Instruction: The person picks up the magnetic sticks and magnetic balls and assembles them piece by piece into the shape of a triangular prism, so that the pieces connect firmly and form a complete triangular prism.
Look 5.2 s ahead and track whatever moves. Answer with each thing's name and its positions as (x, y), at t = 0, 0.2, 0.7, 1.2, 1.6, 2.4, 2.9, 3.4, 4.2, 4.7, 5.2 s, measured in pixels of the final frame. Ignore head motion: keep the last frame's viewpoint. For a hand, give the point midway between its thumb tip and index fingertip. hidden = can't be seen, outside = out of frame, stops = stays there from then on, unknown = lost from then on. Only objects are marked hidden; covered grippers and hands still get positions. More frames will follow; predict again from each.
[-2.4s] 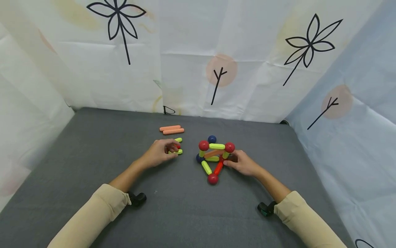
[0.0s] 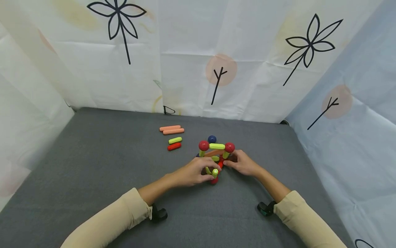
blue magnetic ball: (212, 140) (212, 140) (212, 140) (212, 140) (212, 139) (222, 136) (212, 167) stops
left hand: (217, 175) (214, 176) (197, 158) (198, 158) (199, 158) (198, 158) (198, 158) (198, 158) (187, 144) (170, 131) (167, 132)
right hand: (221, 160) (221, 161) (219, 161) (219, 142) (212, 139) (222, 137) (212, 168) (236, 134) (219, 160) stops

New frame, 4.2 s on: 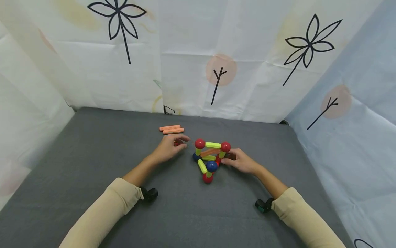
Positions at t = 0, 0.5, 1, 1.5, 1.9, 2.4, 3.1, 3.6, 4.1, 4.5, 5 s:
long peach magnetic stick: (173, 131) (173, 131) (170, 131) (177, 141) (197, 159) (203, 161) stops
short red magnetic stick: (176, 144) (176, 144) (176, 144) (176, 144) (176, 144) (176, 144) (176, 144) (175, 146) (180, 147) (195, 156) (203, 155)
left hand: (187, 144) (170, 131) (167, 131) (178, 144) (197, 161) (203, 162) (173, 144) (172, 148) (177, 149) (193, 158) (203, 158)

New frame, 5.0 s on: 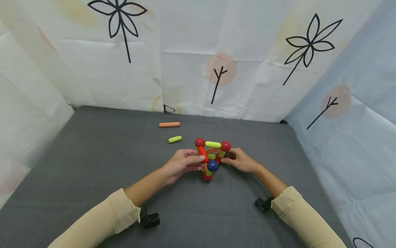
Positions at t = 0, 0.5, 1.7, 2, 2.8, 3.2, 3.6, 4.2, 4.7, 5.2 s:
short lime-green magnetic stick: (209, 173) (209, 173) (199, 159) (197, 156) (196, 154) stops
blue magnetic ball: (213, 166) (213, 166) (201, 152) (199, 149) (198, 146) stops
long peach magnetic stick: (205, 166) (205, 166) hidden hidden (206, 147) stops
short red magnetic stick: (203, 154) (205, 154) (205, 142) (206, 140) stops
long peach magnetic stick: (170, 125) (170, 125) (170, 125) (170, 125) (170, 125) (170, 125) (170, 125) (166, 126) (181, 150) (202, 160)
left hand: (203, 157) (206, 157) (199, 163) (197, 158) (193, 153) (169, 123) (166, 122) (163, 126) (182, 153) (203, 163)
right hand: (219, 158) (219, 158) (219, 165) (218, 165) (217, 168) stops

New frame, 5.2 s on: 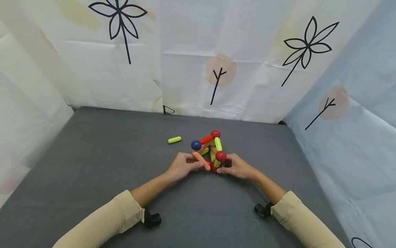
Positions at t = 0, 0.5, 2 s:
left hand: (203, 163) (206, 161) (172, 138)

